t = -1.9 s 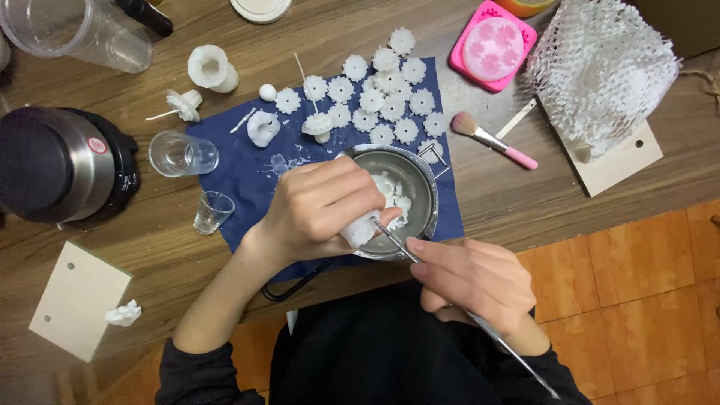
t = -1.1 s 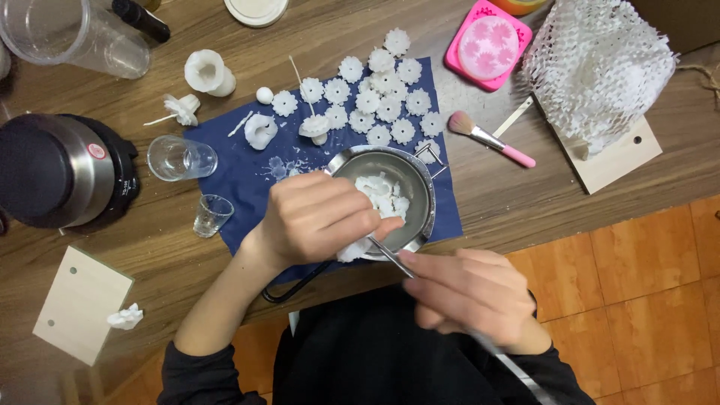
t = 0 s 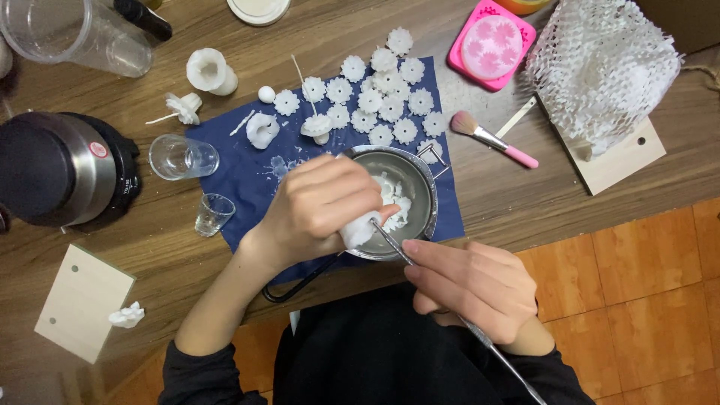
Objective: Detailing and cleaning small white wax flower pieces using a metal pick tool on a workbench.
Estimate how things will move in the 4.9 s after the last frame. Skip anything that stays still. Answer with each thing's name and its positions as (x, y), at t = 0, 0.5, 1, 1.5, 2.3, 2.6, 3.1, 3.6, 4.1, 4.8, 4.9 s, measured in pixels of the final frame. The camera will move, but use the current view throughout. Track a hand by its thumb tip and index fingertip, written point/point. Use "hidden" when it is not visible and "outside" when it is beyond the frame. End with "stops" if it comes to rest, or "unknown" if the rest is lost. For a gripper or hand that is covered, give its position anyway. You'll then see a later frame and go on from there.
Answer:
long metal pick tool: (457, 312) (471, 318) (454, 309) (472, 313) (459, 322) (461, 315) (453, 320) (448, 313) (457, 319) (463, 315) (456, 316)
left hand: (398, 209)/(372, 208) (398, 197)/(362, 209) (396, 209)/(368, 207) (392, 216)/(386, 201) (376, 193)/(380, 201) (395, 204)/(370, 209) (393, 196)/(367, 210) (398, 212)/(374, 210) (400, 206)/(374, 213) (396, 212)/(381, 211) (399, 209)/(379, 208)
right hand: (415, 285)/(407, 269) (437, 312)/(419, 286) (410, 282)/(403, 267) (445, 271)/(432, 278) (426, 287)/(411, 290) (422, 290)/(419, 283) (428, 288)/(411, 292) (411, 302)/(407, 273) (425, 291)/(412, 288) (423, 292)/(411, 274) (422, 304)/(411, 278)

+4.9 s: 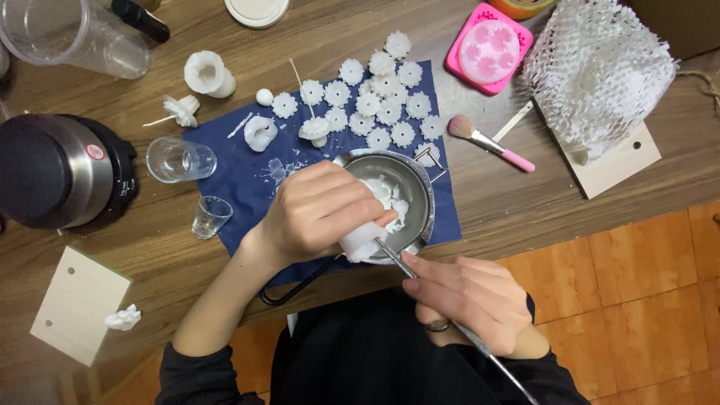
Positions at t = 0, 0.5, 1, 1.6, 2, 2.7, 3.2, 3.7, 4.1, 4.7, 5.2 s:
hollow white wax candle piece: (361, 241) (356, 238) (355, 241) (355, 247) (358, 246) (351, 243) (326, 238) (343, 238) (344, 232) (336, 221) (363, 247)
long metal pick tool: (454, 321) (453, 319) (460, 324) (461, 331) (449, 328) (499, 295) (501, 310) (499, 292) (500, 291) (461, 299) (490, 338)
left hand: (397, 213)/(378, 212) (397, 215)/(375, 212) (400, 227)/(371, 219) (398, 224)/(374, 222) (395, 212)/(372, 215) (386, 191)/(360, 204) (388, 244)/(391, 219) (397, 239)/(400, 218) (393, 236)/(398, 213) (391, 213)/(396, 202) (399, 234)/(406, 220)
right hand: (420, 308)/(409, 282) (411, 305)/(402, 274) (421, 307)/(415, 290) (426, 324)/(415, 302) (417, 321)/(405, 294) (470, 295)/(442, 282) (479, 313)/(464, 291) (489, 295)/(472, 278) (489, 295)/(473, 272) (445, 308)/(446, 286) (511, 387)/(497, 338)

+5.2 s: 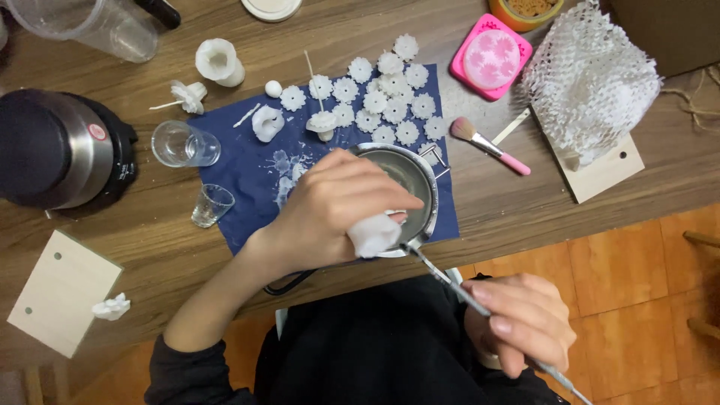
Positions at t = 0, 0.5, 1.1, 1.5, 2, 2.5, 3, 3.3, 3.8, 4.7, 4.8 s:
hollow white wax candle piece: (374, 234) (370, 247) (364, 234) (364, 237) (368, 237) (375, 236) (364, 236) (361, 241) (358, 241) (368, 228) (372, 230)
long metal pick tool: (495, 323) (439, 323) (443, 316) (452, 322) (442, 320) (441, 319) (472, 310) (472, 313) (471, 321) (485, 315) (481, 316)
left hand: (409, 223)/(416, 209) (419, 229)/(380, 225) (416, 213)/(379, 218) (417, 218)/(381, 219) (419, 212)/(377, 217) (416, 210)/(382, 215) (408, 189)/(369, 208) (409, 190)/(368, 211) (405, 189)/(365, 211) (417, 221)/(383, 201) (419, 224)/(380, 207)
right hand: (516, 368)/(501, 324) (414, 328)/(412, 296) (410, 307)/(403, 275) (421, 328)/(410, 293) (413, 317)/(404, 284) (408, 315)/(411, 286) (431, 271)/(411, 272) (437, 277)/(415, 276) (433, 313)/(417, 293) (462, 317)/(440, 291) (450, 310)/(426, 281)

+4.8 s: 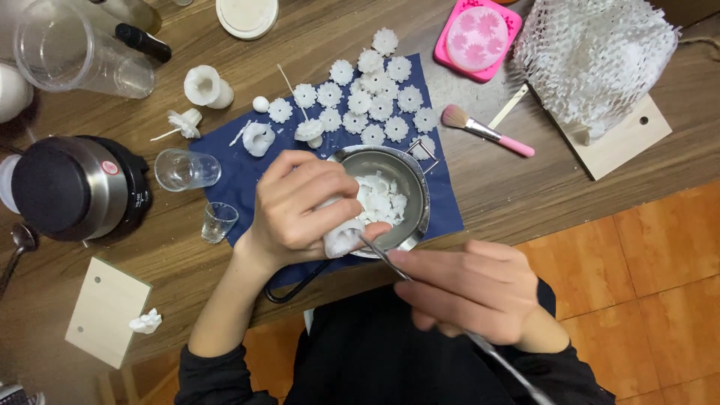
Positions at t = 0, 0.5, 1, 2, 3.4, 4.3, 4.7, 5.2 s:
hollow white wax candle piece: (343, 237) (335, 246) (338, 247) (328, 269) (344, 253) (324, 263) (334, 245) (333, 253)
long metal pick tool: (454, 318) (437, 319) (417, 322) (434, 333) (435, 322) (429, 338) (425, 323) (424, 327)
left hand: (388, 227)/(352, 213) (382, 209)/(354, 221) (388, 210)/(353, 227) (382, 237)/(345, 250) (375, 217)/(351, 230) (352, 214)/(330, 232) (374, 211)/(358, 213) (371, 208)/(344, 224)
right hand: (419, 315)/(400, 285) (423, 332)/(386, 295) (370, 309)/(373, 281) (412, 335)/(375, 304) (390, 310)/(383, 282) (409, 348)/(389, 318) (392, 325)/(384, 294) (396, 327)/(376, 296)

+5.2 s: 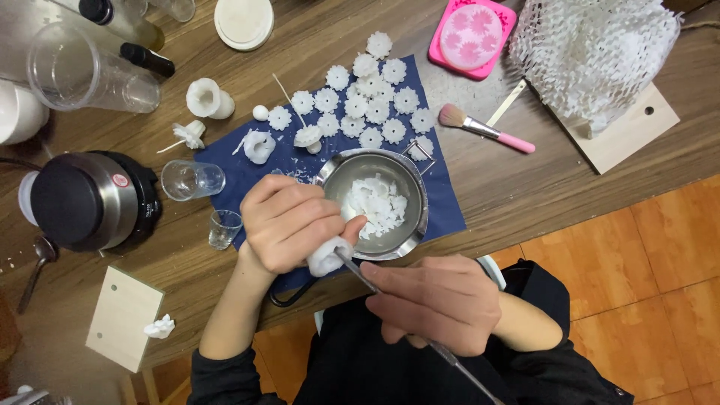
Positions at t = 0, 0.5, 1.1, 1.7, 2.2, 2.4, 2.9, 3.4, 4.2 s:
hollow white wax candle piece: (328, 256) (336, 255) (333, 238) (334, 239) (330, 240) (331, 241) (328, 240) (333, 232) (327, 245)
long metal pick tool: (419, 327) (412, 328) (425, 320) (383, 322) (397, 326) (383, 325) (376, 326) (389, 322) (387, 334)
left hand: (364, 211)/(339, 227) (378, 218)/(342, 227) (368, 210)/(349, 206) (369, 206)/(338, 224) (371, 212)/(353, 206) (370, 214)/(357, 214) (360, 198)/(341, 213) (372, 198)/(348, 205) (360, 197)/(334, 212)
right hand: (390, 328)/(371, 298) (374, 329)/(370, 293) (381, 308)/(377, 279) (353, 320)/(360, 291) (365, 332)/(367, 296) (358, 321)/(361, 297) (348, 333)/(352, 299) (362, 301)/(365, 289) (356, 341)/(355, 302)

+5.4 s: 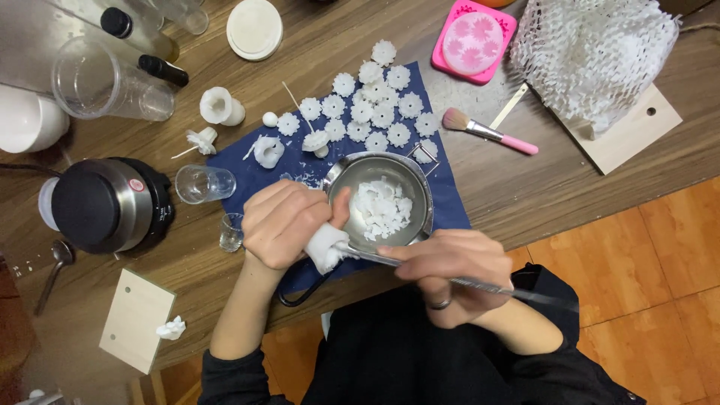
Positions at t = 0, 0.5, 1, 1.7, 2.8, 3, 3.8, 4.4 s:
hollow white wax candle piece: (326, 246) (290, 243) (328, 250) (325, 247) (347, 255) (336, 253) (330, 257) (333, 263)
long metal pick tool: (457, 279) (500, 274) (495, 272) (495, 278) (452, 322) (421, 320) (396, 329) (402, 334)
left hand: (338, 189)/(336, 217) (359, 239)/(356, 219) (383, 226)/(380, 219) (380, 225)/(376, 214) (395, 255)/(366, 247) (388, 246)/(357, 245) (383, 240)/(351, 245) (384, 239)/(351, 246)
right hand: (428, 283)/(395, 276) (473, 281)/(453, 262) (476, 276)/(459, 260) (488, 289)/(467, 267) (398, 306)/(398, 284) (393, 320)/(383, 287) (381, 354)/(378, 318) (379, 349)/(377, 316)

